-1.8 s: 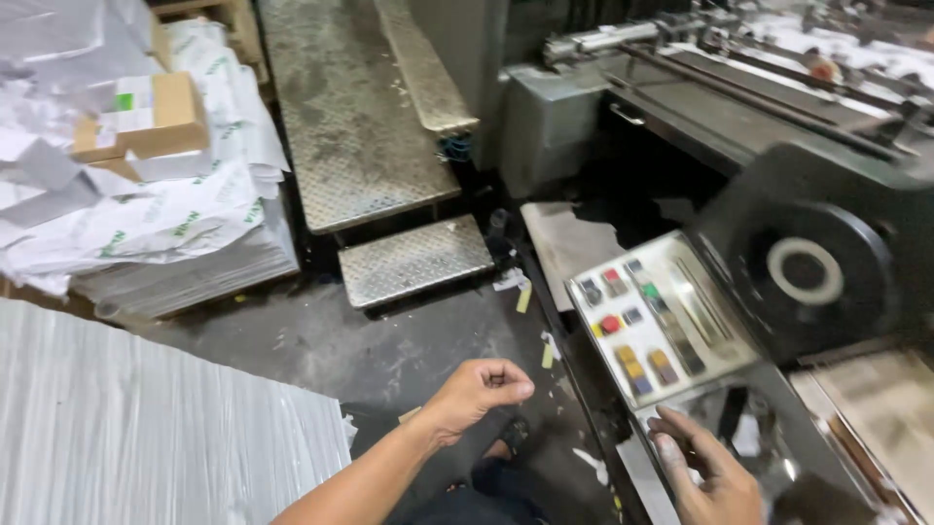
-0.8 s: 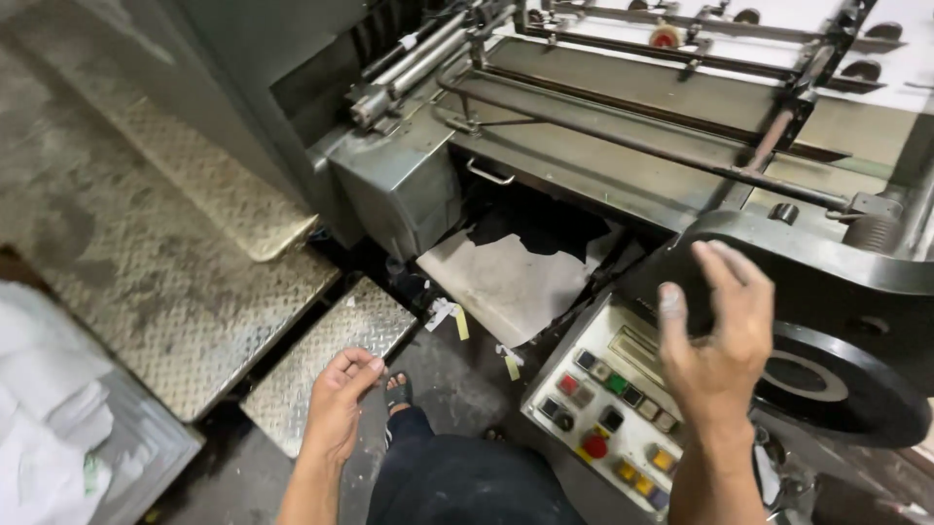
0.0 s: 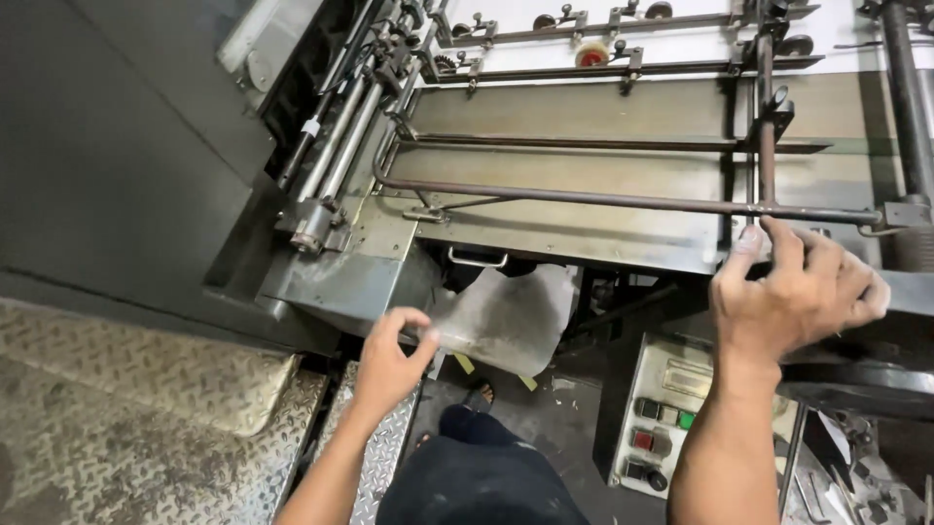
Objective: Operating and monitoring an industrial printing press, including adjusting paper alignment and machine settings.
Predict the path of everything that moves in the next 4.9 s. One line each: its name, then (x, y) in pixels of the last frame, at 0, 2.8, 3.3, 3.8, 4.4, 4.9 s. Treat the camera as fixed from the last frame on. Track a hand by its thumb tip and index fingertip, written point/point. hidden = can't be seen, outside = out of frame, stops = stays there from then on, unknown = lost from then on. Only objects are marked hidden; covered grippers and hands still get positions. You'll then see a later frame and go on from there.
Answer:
right hand: (764, 256)/(763, 241) (777, 233)/(787, 240) (801, 240)/(807, 245) (790, 239)/(797, 242) (814, 253)/(814, 250) (810, 257)/(807, 252)

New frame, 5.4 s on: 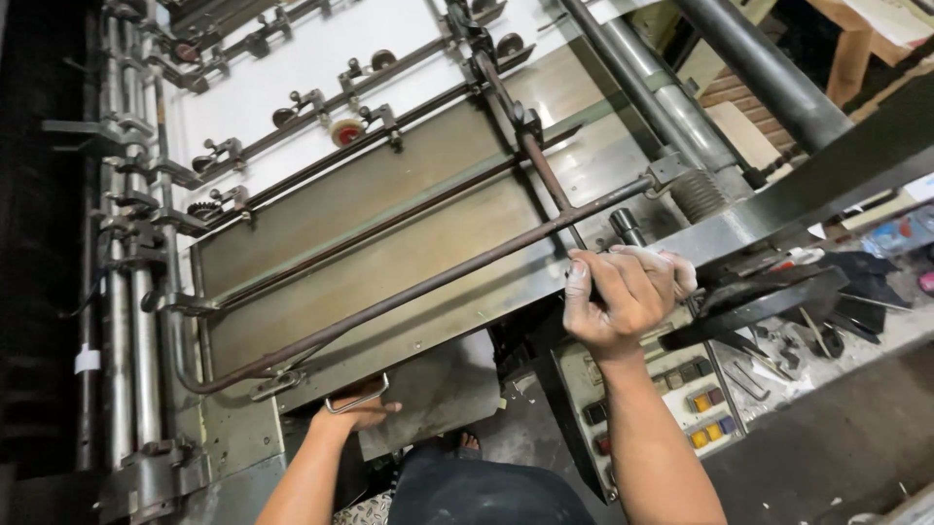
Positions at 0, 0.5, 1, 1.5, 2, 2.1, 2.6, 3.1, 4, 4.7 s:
left hand: (400, 409)/(379, 385) (395, 411)/(374, 381) (375, 404)/(357, 388) (372, 394)/(357, 379) (373, 395)/(356, 385) (372, 394)/(355, 386) (372, 393)/(353, 376) (370, 393)/(352, 385) (368, 395)/(350, 371) (367, 394)/(347, 379)
right hand: (584, 260)/(576, 256) (570, 252)/(562, 250) (559, 251)/(555, 250) (562, 251)/(557, 247) (570, 250)/(563, 247) (571, 249)/(561, 246) (566, 246)/(555, 242) (565, 244)/(555, 242) (556, 237)/(548, 236) (557, 235)/(549, 235)

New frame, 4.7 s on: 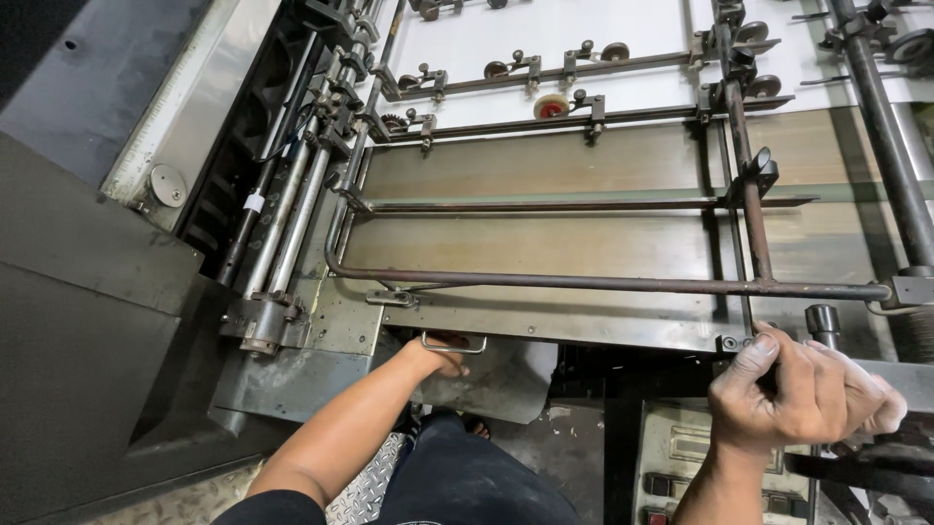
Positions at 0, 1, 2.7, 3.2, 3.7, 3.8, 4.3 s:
right hand: (772, 353)/(759, 347) (774, 348)/(761, 344) outside outside outside outside outside

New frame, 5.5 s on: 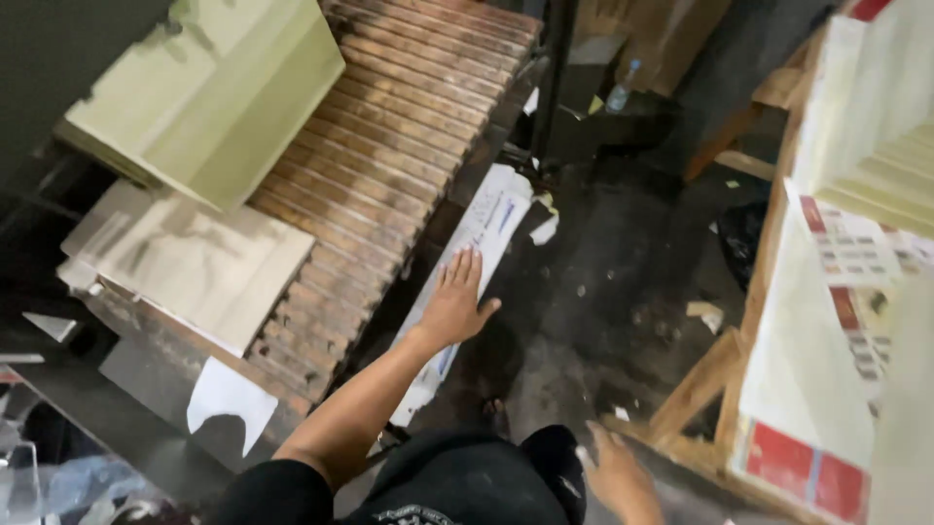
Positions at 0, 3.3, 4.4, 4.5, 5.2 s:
clear plastic water bottle with blue cap: (622, 90) (722, 347) outside outside outside
left hand: (497, 306)/(477, 255) (524, 264)/(526, 260) (760, 415)/(766, 409) (790, 419)/(797, 415) (792, 387)/(786, 393)
right hand: (582, 448)/(595, 420) (639, 361)/(667, 362) (826, 459)/(844, 468) (847, 459)/(867, 472) (932, 447)/outside

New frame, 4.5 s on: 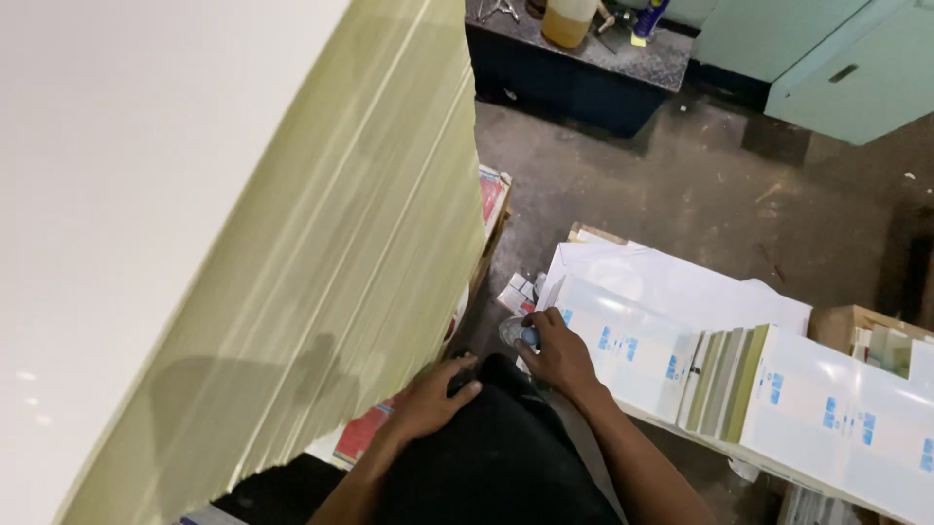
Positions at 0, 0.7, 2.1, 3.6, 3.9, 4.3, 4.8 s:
clear plastic water bottle with blue cap: (518, 332) (512, 229) (514, 65) outside outside outside outside
left hand: (478, 387)/(475, 358) (449, 319)/(457, 307) (473, 211)/(450, 224) outside outside outside outside
right hand: (518, 344)/(530, 322) (510, 236)/(516, 216) (523, 71)/(515, 52) outside outside outside outside

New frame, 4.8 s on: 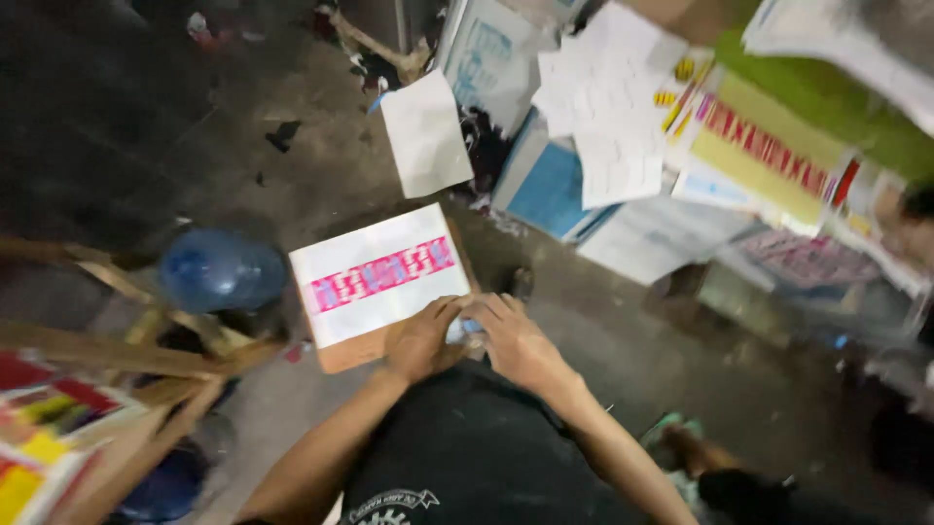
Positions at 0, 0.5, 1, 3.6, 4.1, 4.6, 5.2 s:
clear plastic water bottle with blue cap: (466, 330) (485, 227) (405, 85) hidden hidden hidden outside
left hand: (470, 344)/(465, 298) (483, 247)/(492, 196) (439, 116)/(435, 64) unknown
right hand: (477, 338)/(465, 317) (481, 229)/(491, 206) (444, 95)/(439, 66) (388, 142)/(417, 129) (398, 175)/(429, 177) (379, 173)/(413, 165) (315, 191)/(333, 160)

